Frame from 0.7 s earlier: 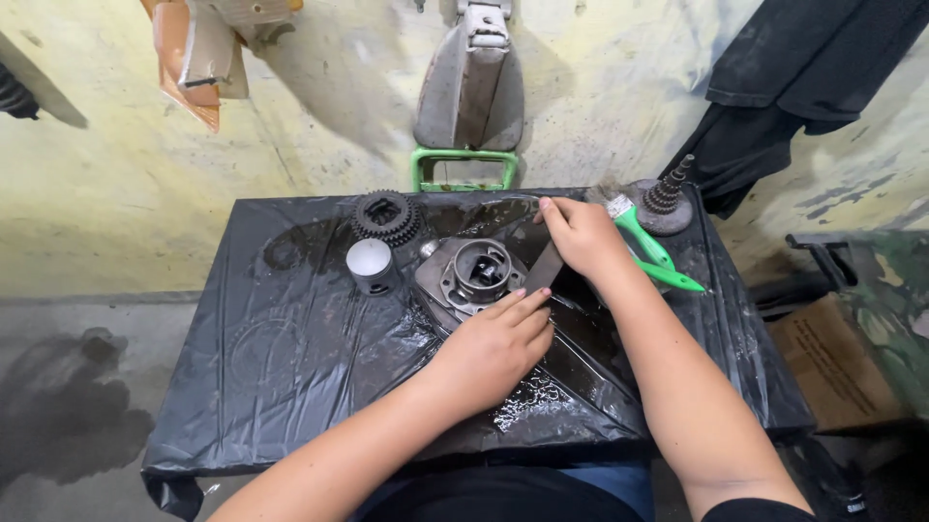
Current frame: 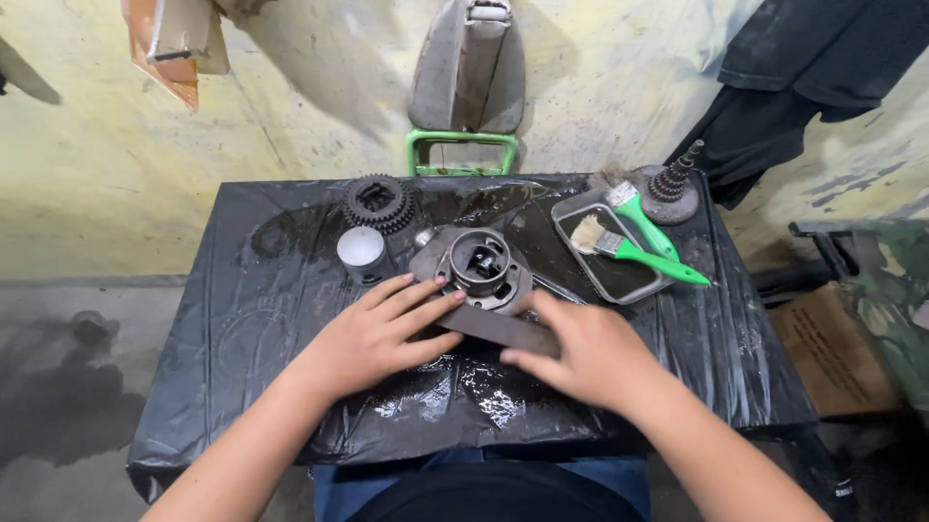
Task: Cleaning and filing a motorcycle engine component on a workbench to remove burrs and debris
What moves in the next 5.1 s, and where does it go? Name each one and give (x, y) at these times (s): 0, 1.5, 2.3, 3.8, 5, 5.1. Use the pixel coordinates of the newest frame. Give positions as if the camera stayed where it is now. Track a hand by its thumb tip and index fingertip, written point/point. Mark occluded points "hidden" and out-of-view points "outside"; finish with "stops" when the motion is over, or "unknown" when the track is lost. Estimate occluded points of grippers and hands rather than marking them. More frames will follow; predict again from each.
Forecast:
long dark metal file: (505, 331) (558, 201) (518, 200) (518, 164) (520, 180) (513, 184)
left hand: (438, 337)/(454, 338) (462, 299)/(452, 218) (490, 295)/(476, 225) stops
right hand: (514, 363)/(517, 316) (622, 162)/(631, 152) (533, 125)/(532, 137) (552, 52)/(557, 82) (544, 85)/(542, 102) (537, 91)/(538, 108)

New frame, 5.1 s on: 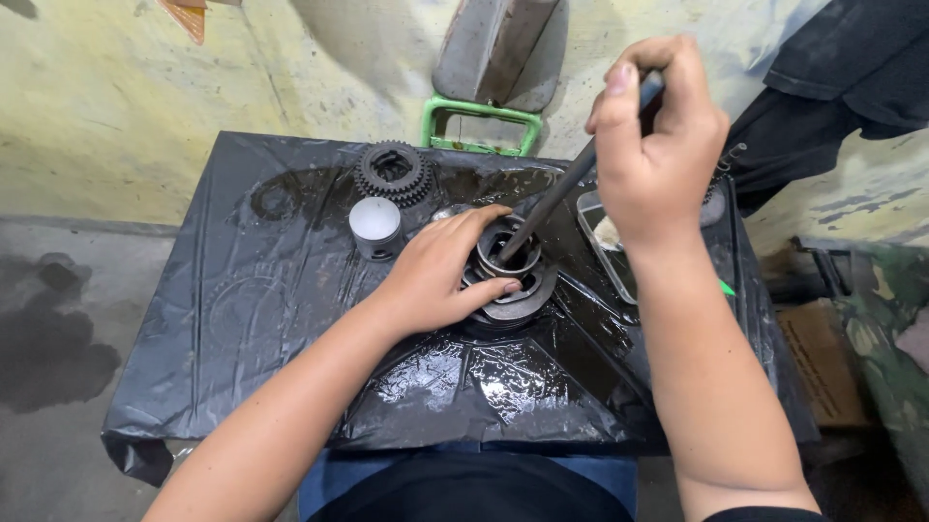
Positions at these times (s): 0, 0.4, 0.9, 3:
long dark metal file: (575, 173) (541, 168) (521, 188) (894, 187)
right hand: (626, 68)/(618, 89) (551, 75)/(568, 97) (519, 104)/(519, 141) outside

